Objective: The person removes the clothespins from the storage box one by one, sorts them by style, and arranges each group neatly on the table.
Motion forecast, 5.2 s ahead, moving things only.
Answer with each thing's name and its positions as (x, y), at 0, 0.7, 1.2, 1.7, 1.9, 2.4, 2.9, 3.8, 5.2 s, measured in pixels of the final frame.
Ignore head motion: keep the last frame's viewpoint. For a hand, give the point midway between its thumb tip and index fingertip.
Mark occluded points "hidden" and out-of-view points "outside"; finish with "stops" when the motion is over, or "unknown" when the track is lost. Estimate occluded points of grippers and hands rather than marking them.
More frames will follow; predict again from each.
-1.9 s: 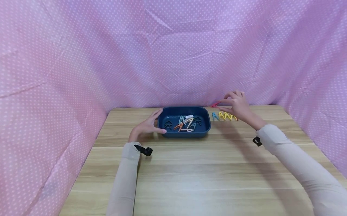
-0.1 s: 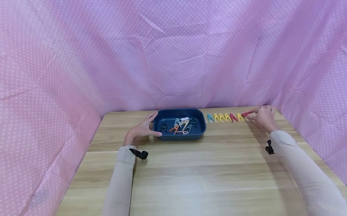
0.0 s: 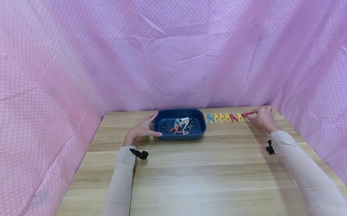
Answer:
right hand: (250, 115) (251, 119) (250, 120) (248, 120) (248, 121) (249, 119) (245, 114) (195, 111) (180, 126)

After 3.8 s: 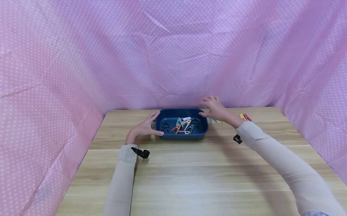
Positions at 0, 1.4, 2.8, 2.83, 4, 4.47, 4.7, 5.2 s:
pale blue clothespin: (179, 121) (178, 121) (181, 115) (183, 114) (218, 123) (217, 126) stops
right hand: (197, 111) (182, 125) (190, 117) (191, 116) (226, 127) (225, 131) (224, 132) (222, 134)

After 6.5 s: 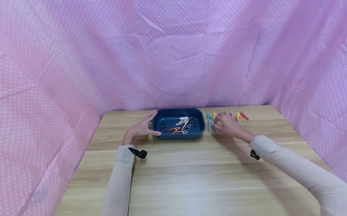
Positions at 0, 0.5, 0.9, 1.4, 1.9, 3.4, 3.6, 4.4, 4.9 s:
orange clothespin: (175, 129) (175, 129) (175, 129) (175, 129) (175, 129) (171, 129) (172, 128) (179, 120) (190, 115)
right hand: (214, 125) (202, 118) (193, 120) (180, 124) (171, 131) (170, 130) (172, 127) (181, 121) (193, 116)

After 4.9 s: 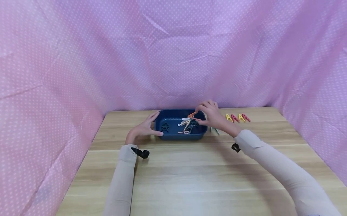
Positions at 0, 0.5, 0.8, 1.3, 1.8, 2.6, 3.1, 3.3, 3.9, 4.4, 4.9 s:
orange clothespin: (192, 115) (212, 116) (221, 119) (222, 124) (223, 126) (222, 129) (220, 126) stops
right hand: (196, 117) (215, 117) (223, 121) (225, 126) (226, 129) (227, 131) (224, 130) (224, 131) (217, 120) (196, 120) (187, 128)

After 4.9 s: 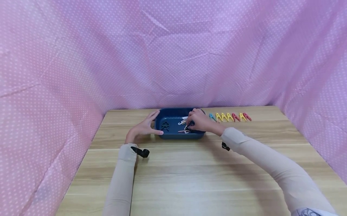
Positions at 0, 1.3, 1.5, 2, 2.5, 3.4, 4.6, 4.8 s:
dark teal clothespin: (189, 127) (186, 127) (187, 125) (194, 122) (195, 122) (201, 120) (230, 125) (231, 126)
right hand: (187, 127) (184, 128) (187, 126) (195, 124) (198, 123) (206, 117) (237, 125) (237, 126)

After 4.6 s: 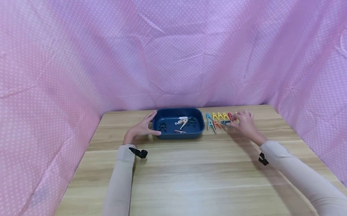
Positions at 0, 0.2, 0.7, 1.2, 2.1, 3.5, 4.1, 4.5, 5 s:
right hand: (233, 123) (232, 124) (233, 127) (231, 129) (229, 130) (220, 120) (199, 116) (186, 121) (181, 127)

